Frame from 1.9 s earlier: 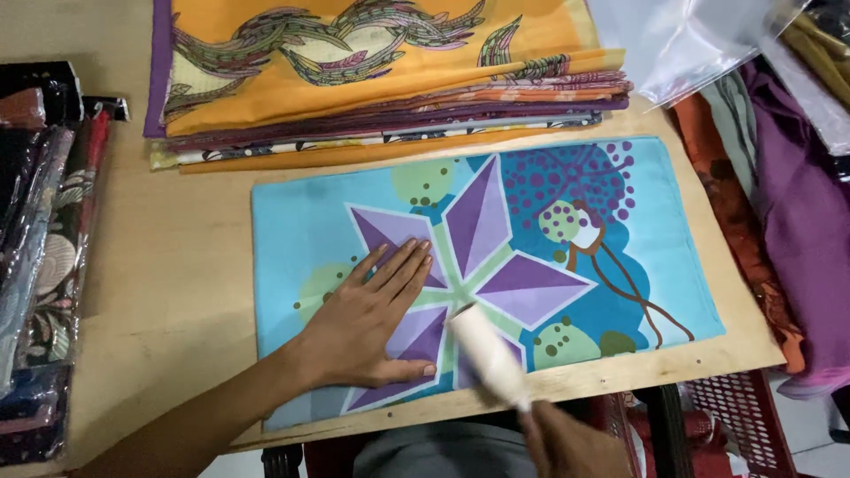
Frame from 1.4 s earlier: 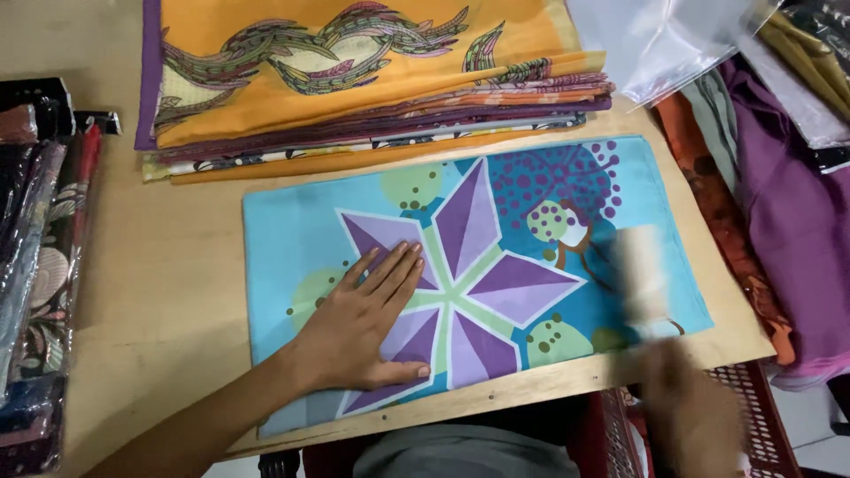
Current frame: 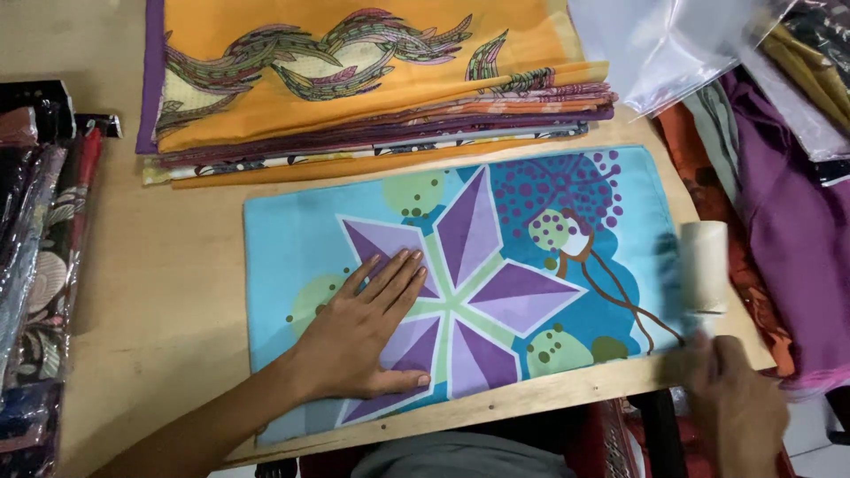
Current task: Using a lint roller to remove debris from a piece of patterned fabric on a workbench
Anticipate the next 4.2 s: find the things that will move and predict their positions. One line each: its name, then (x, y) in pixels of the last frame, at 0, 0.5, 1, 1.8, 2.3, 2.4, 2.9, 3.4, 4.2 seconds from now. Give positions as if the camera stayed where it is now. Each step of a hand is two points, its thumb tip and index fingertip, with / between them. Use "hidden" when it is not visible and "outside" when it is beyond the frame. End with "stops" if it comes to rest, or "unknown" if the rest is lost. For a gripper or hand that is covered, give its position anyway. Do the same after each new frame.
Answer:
lint roller: (704, 276) (621, 290) (472, 368) (510, 371) (599, 289) (502, 308) (698, 219) (504, 221) (551, 199)
left hand: (431, 382)/(429, 269) (431, 381)/(429, 271) (432, 380)/(431, 270) (437, 405)/(450, 295) (431, 359)/(433, 274) (418, 332)/(416, 251) (418, 323)/(409, 243) (374, 267)/(354, 202) (360, 252)/(340, 190)
right hand: (694, 343)/(710, 363) (628, 367)/(641, 373) (517, 428)/(528, 432) (550, 434)/(557, 438) (617, 366)/(632, 381) (543, 376)/(562, 386) (689, 274)/(707, 293) (541, 288)/(550, 290) (566, 261)/(583, 269)

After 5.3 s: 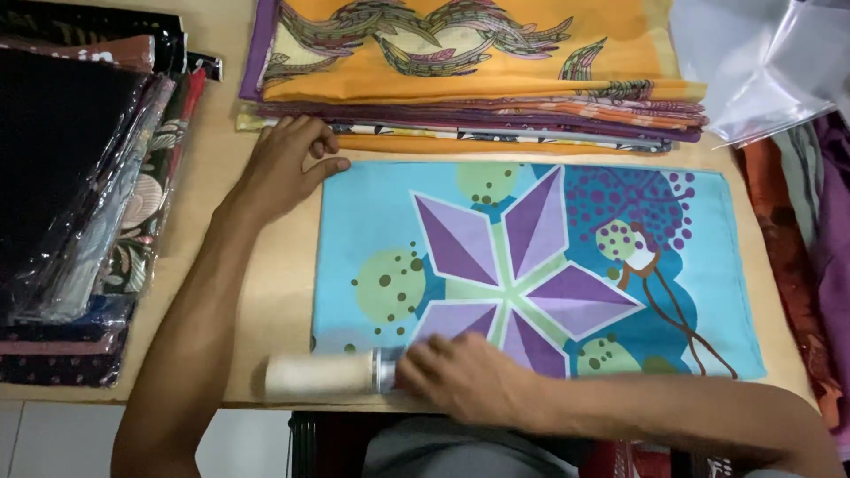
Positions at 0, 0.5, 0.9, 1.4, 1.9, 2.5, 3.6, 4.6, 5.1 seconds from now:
lint roller: (329, 374) (345, 277) (357, 348) (389, 215) (355, 384) (343, 426) (467, 356) (532, 317) (609, 310)
left hand: (345, 163)/(333, 154) (344, 173)/(333, 154) (342, 141)/(343, 134) (360, 155)/(364, 151) (377, 175)/(363, 172) (370, 171)/(347, 167) (467, 300)/(472, 250) (477, 384)/(475, 257) (475, 384)/(476, 261)
right hand: (417, 387)/(414, 362) (420, 290)/(419, 285) (458, 360)/(439, 354) (447, 237)/(454, 235) (445, 380)/(423, 360) (423, 413)/(414, 395) (478, 430)/(497, 441) (552, 386)/(563, 403) (620, 390)/(627, 413)

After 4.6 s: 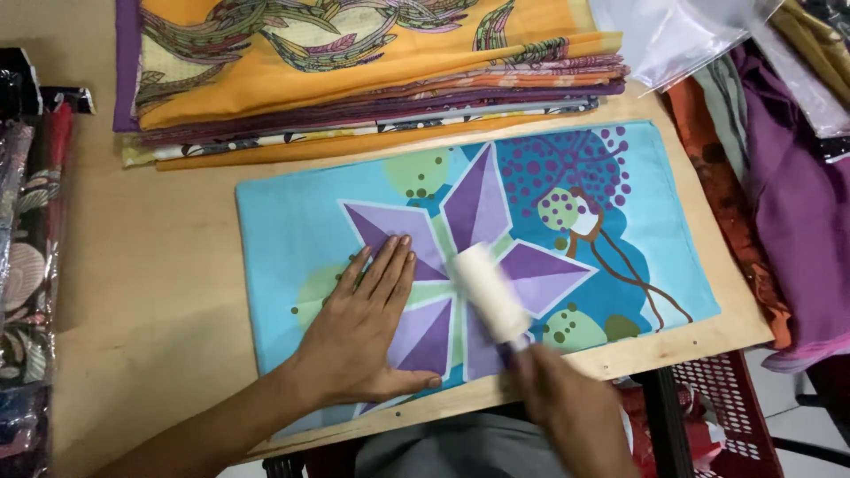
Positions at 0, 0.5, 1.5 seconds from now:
lint roller: (493, 296) (566, 273) (515, 339)
left hand: (445, 380)/(417, 253) (443, 381)/(418, 257) (445, 394)/(442, 268)
right hand: (523, 362)/(536, 374) (587, 350)/(598, 370) (547, 400)/(548, 409)

